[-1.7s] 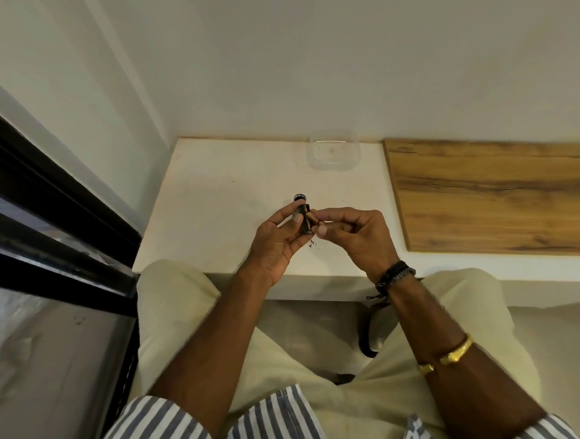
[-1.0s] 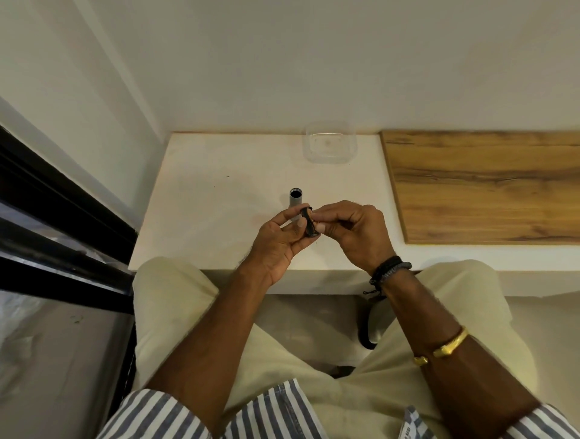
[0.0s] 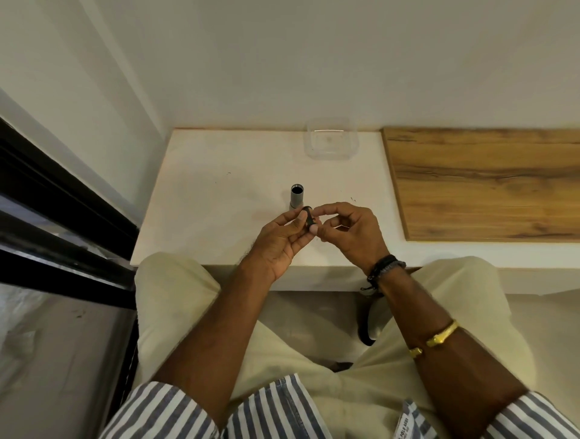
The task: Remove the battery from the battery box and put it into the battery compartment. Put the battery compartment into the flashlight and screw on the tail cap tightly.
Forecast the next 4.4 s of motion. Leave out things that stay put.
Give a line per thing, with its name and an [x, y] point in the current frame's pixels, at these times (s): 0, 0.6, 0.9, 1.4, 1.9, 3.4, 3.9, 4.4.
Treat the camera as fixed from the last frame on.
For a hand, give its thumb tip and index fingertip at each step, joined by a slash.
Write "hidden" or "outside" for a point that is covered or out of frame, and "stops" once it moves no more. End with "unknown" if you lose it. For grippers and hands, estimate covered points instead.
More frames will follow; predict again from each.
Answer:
silver flashlight: [296, 196] [296, 196] [296, 196] [296, 196] [299, 197] [302, 225] [308, 224] [309, 221]
black cylindrical battery holder: [308, 219] [317, 225] [321, 226] [327, 217] [329, 211] [322, 214] [321, 214] hidden
black and copper battery: [311, 218] [316, 222] [321, 224] [326, 217] [331, 210] [322, 212] hidden hidden
left hand: [304, 215]/[310, 210] [313, 220]/[305, 209] [312, 216]/[306, 212] [305, 205]/[286, 186] [305, 203]/[300, 196] [309, 230]/[305, 219] [315, 228]/[308, 212] [311, 227]/[307, 212]
right hand: [314, 226]/[315, 213] [314, 228]/[320, 210] [319, 231]/[324, 214] [322, 223]/[333, 202] [328, 218]/[333, 200] [334, 206]/[327, 202] [325, 213]/[328, 212] [362, 211]/[360, 207]

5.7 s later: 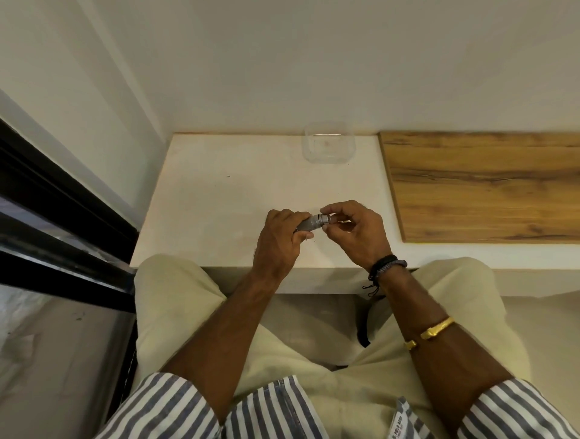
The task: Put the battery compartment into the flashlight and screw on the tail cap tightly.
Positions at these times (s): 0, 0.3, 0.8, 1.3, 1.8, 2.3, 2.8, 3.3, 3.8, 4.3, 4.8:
right hand: [328, 225]/[324, 212] [327, 225]/[324, 211] [325, 226]/[323, 214] [324, 230]/[321, 218] [319, 222]/[321, 221] [320, 220]/[323, 226] [326, 228]/[322, 211] [324, 225]/[321, 213] [323, 226]/[319, 214] [318, 214]/[321, 222] [318, 215]/[327, 233]

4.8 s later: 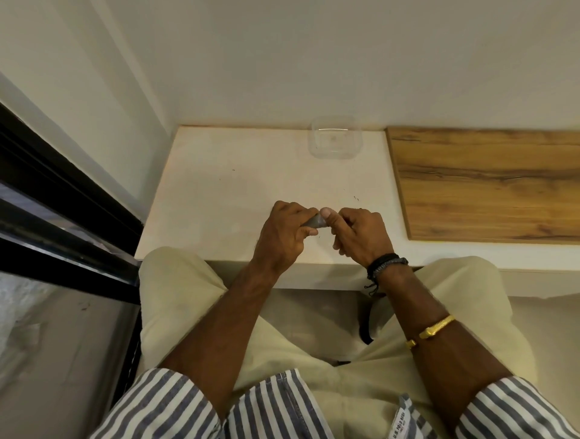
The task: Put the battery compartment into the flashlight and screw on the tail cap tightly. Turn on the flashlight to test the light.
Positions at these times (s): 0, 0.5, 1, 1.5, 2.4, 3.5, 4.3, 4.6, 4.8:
silver flashlight: [311, 222] [314, 224] [313, 224] [313, 223] [313, 223] [325, 230] [329, 219] [348, 216] [349, 214]
silver flashlight tail cap: [325, 220] [330, 223] [328, 223] [328, 221] [328, 220] hidden [348, 209] [372, 206] [377, 209]
left hand: [310, 226]/[312, 213] [312, 229]/[314, 217] [311, 229]/[313, 216] [311, 228]/[313, 215] [310, 227]/[313, 217] [321, 234]/[325, 226] [311, 206]/[310, 197] [263, 192]/[293, 197] [257, 190]/[291, 196]
right hand: [323, 210]/[332, 229] [328, 207]/[334, 235] [329, 212]/[332, 231] [329, 213]/[330, 225] [327, 226]/[326, 211] [336, 208]/[343, 232] [352, 199]/[334, 204] [370, 202]/[358, 200] [372, 205]/[365, 202]

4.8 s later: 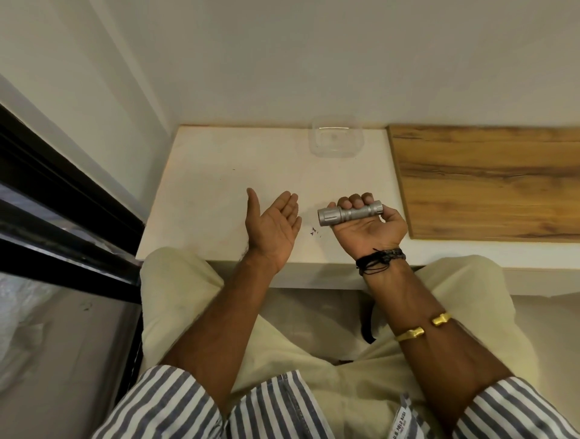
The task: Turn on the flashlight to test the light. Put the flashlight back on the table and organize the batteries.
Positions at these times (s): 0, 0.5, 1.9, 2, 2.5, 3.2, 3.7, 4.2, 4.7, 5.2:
silver flashlight: [350, 214] [351, 213] [355, 181] [352, 182] [354, 187] [362, 207] [350, 215] [334, 210] [302, 182] [288, 125]
silver flashlight tail cap: [378, 208] [379, 205] [370, 192] [374, 189] [374, 187] [383, 203] [378, 209] [354, 198] [305, 170] [289, 114]
left hand: [257, 190]/[291, 195] [254, 186]/[291, 192] [236, 190]/[267, 190] [235, 190]/[266, 189] [232, 192]/[261, 191] [256, 191]/[293, 196] [263, 193]/[300, 199] [309, 210]/[306, 197] [289, 183]/[294, 172] [272, 131]/[281, 121]
right hand: [373, 204]/[366, 202] [378, 202]/[366, 201] [345, 191]/[358, 175] [348, 187]/[357, 173] [351, 186]/[357, 176] [382, 193]/[378, 192] [375, 204]/[361, 204] [327, 212]/[331, 196] [296, 187]/[304, 169] [289, 129]/[289, 114]

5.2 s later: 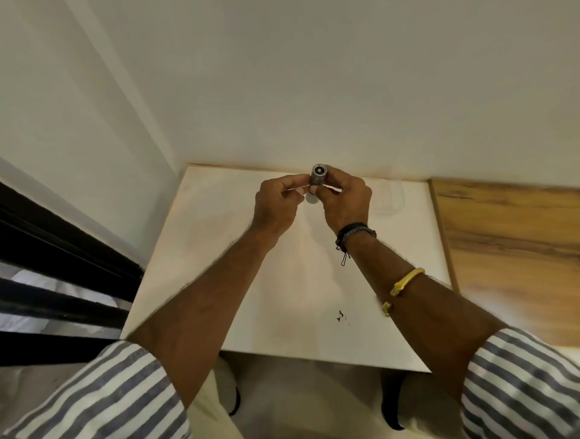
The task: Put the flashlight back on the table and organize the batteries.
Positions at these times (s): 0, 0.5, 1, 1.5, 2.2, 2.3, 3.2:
silver flashlight: [316, 183] [306, 166] [308, 160] stops
silver flashlight tail cap: [319, 171] [308, 155] [309, 146] stops
left hand: [297, 191]/[308, 178] [289, 176]/[302, 161] [294, 167]/[303, 154] [296, 170]/[294, 160] [385, 273]/[381, 256] [385, 287]/[386, 263] [382, 303]/[382, 299]
right hand: [317, 187]/[319, 169] [306, 168]/[307, 155] [305, 165]/[310, 149] [316, 171]/[322, 161] [429, 292]/[430, 281] [421, 301]/[423, 291] [410, 301]/[408, 294]

